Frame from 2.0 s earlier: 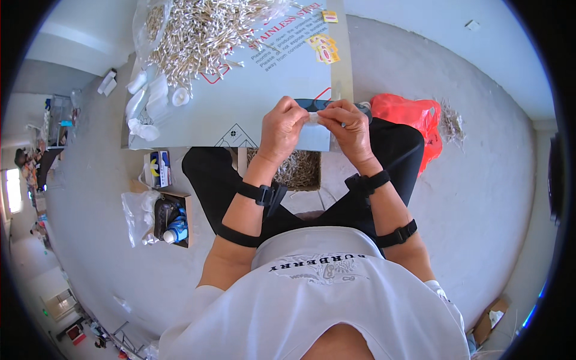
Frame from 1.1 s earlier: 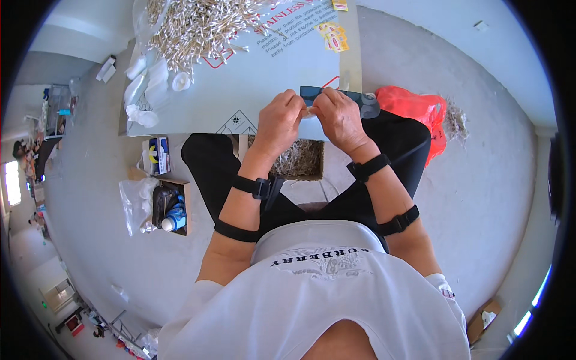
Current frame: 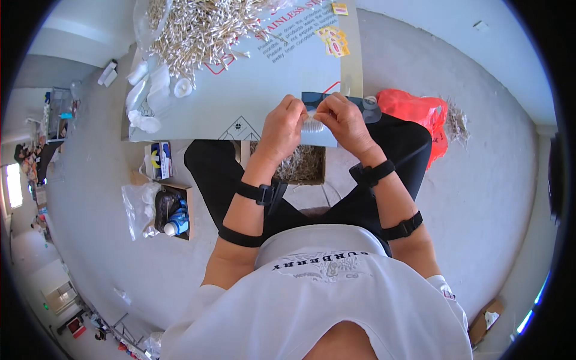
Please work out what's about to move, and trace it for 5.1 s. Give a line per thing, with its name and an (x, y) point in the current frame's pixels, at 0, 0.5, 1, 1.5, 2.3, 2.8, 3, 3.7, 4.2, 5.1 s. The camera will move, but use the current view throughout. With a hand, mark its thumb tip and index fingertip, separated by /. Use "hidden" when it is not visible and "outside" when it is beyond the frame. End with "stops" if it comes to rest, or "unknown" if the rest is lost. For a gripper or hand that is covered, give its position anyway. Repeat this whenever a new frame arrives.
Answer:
small clear bag of cotton swabs: (311, 123) (314, 126) (313, 125) (311, 124) (311, 123) (312, 122) (319, 123) (315, 123) (310, 108) (326, 142)
left hand: (303, 115)/(302, 110) (312, 124)/(309, 119) (307, 121)/(305, 119) (300, 122)/(300, 120) (297, 123)/(295, 120) (298, 125)/(297, 120) (313, 121)/(313, 116) (303, 118)/(301, 116) (285, 104)/(291, 120) (347, 154)/(340, 130)
right hand: (319, 114)/(323, 110) (317, 121)/(317, 117) (318, 121)/(320, 118) (321, 121)/(323, 119) (327, 119)/(327, 115) (325, 120)/(327, 117) (326, 120)/(328, 118) (322, 118)/(327, 117) (328, 119)/(329, 116) (322, 154)/(324, 139)

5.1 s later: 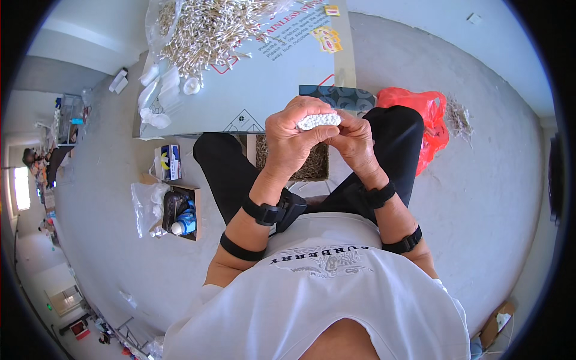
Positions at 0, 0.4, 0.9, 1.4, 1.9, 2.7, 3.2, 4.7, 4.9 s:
small clear bag of cotton swabs: (319, 121) (316, 119) (328, 114) (320, 131) (329, 144) (330, 126) (313, 123) (317, 118) (318, 118)
left hand: (338, 130)/(329, 108) (318, 123)/(316, 109) (305, 140)/(324, 119) (308, 132)/(300, 131) (317, 135)/(317, 137) (309, 123)/(309, 121) (304, 117)/(302, 117) (319, 127)/(315, 112) (321, 127)/(317, 111)
right hand: (317, 135)/(318, 121) (315, 137)/(316, 126) (333, 121)/(326, 124) (339, 136)/(338, 120) (332, 137)/(335, 134) (347, 127)/(349, 129) (324, 119)/(327, 119) (336, 112)/(335, 116) (336, 113)/(334, 114)

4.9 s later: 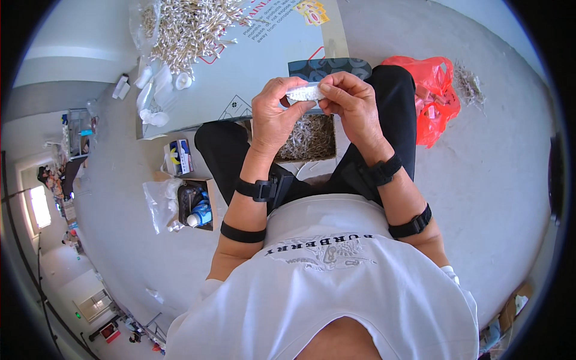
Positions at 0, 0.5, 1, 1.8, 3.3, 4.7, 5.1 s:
left hand: (311, 102)/(303, 86) (314, 101)/(310, 86) (310, 97)/(303, 80) (307, 104)/(304, 94) (327, 109)/(319, 92) (316, 99)/(313, 81) (304, 84)/(310, 83)
right hand: (324, 85)/(322, 86) (317, 93)/(320, 88) (323, 89)/(318, 79) (342, 79)/(331, 89) (312, 112)/(314, 88) (333, 83)/(318, 91) (330, 81)/(313, 94)

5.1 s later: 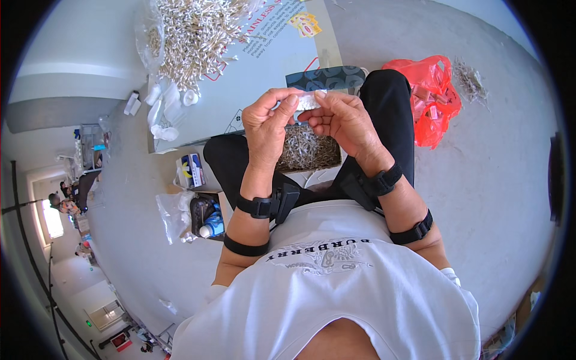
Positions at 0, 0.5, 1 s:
small clear bag of cotton swabs: (308, 101) (308, 107) (318, 106)
left hand: (295, 95)/(301, 93) (297, 99)/(302, 94) (304, 112)/(312, 96)
right hand: (321, 91)/(307, 103) (319, 101)/(309, 92) (327, 102)/(319, 85)

